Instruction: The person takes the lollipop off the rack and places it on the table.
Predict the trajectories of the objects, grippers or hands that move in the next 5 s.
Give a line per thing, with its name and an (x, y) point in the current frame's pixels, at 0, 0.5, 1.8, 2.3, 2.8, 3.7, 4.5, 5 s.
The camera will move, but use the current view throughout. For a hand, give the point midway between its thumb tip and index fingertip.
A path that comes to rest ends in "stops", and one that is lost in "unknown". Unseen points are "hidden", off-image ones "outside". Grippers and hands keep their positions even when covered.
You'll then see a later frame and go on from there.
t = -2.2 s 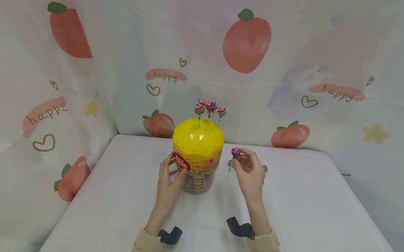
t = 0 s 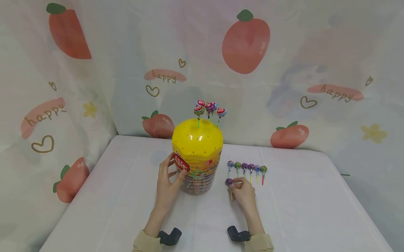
right hand: (239, 184) (238, 184) (242, 167) (240, 156) (241, 138) (231, 117) (227, 115) (228, 113)

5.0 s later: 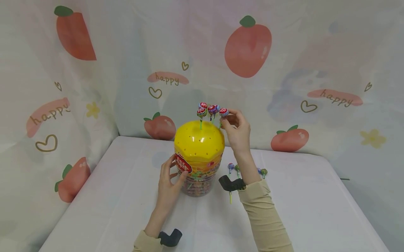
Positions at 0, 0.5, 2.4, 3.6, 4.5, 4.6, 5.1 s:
blue and pink lollipop with green stick: (224, 113) (227, 112) (244, 163) (240, 179) (238, 185) stops
right hand: (230, 115) (232, 115) (249, 166) (248, 183) (247, 188) stops

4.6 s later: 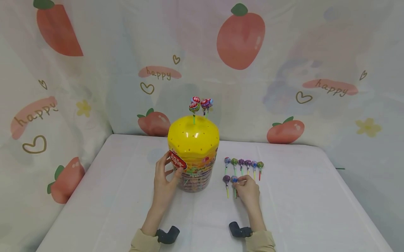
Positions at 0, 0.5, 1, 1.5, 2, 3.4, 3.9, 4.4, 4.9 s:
right hand: (243, 182) (243, 181) (244, 177) (245, 168) (241, 152) (211, 115) (203, 111) (202, 110) (203, 107)

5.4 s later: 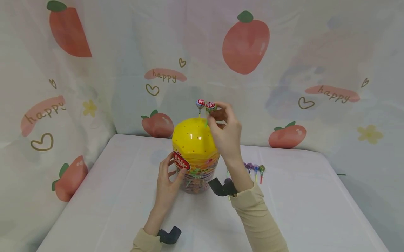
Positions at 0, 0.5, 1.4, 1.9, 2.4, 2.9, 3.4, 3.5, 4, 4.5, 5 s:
green lollipop with green stick: (211, 107) (226, 122) (241, 158) (244, 166) (248, 171) (245, 177) (244, 182) stops
right hand: (218, 111) (231, 125) (246, 161) (250, 168) (255, 173) (254, 181) (254, 185) (254, 186) (254, 187) (256, 186) (257, 177)

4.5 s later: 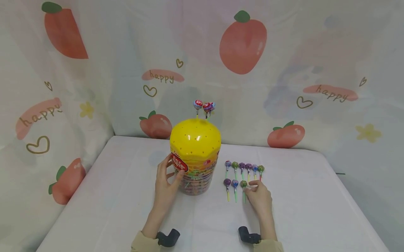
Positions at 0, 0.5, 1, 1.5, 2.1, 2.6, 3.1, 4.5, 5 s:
purple lollipop with yellow stick: (207, 107) (207, 107) (207, 107) (207, 107) (207, 107) (207, 107) (208, 107) (218, 104) (228, 117)
right hand: (255, 186) (255, 177) (250, 165) (243, 150) (239, 130) (226, 116) (216, 111) (224, 107) (233, 120)

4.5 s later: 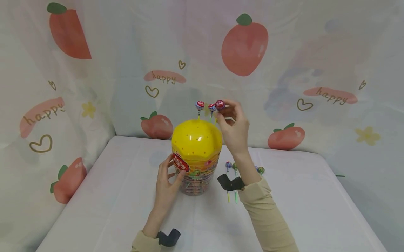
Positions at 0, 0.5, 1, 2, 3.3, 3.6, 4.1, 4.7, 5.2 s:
purple lollipop with yellow stick: (220, 105) (230, 118) (239, 138) (243, 163) (253, 180) (253, 183) stops
right hand: (226, 108) (235, 121) (244, 140) (250, 164) (262, 184) (261, 187) (261, 189) (261, 189) (263, 185)

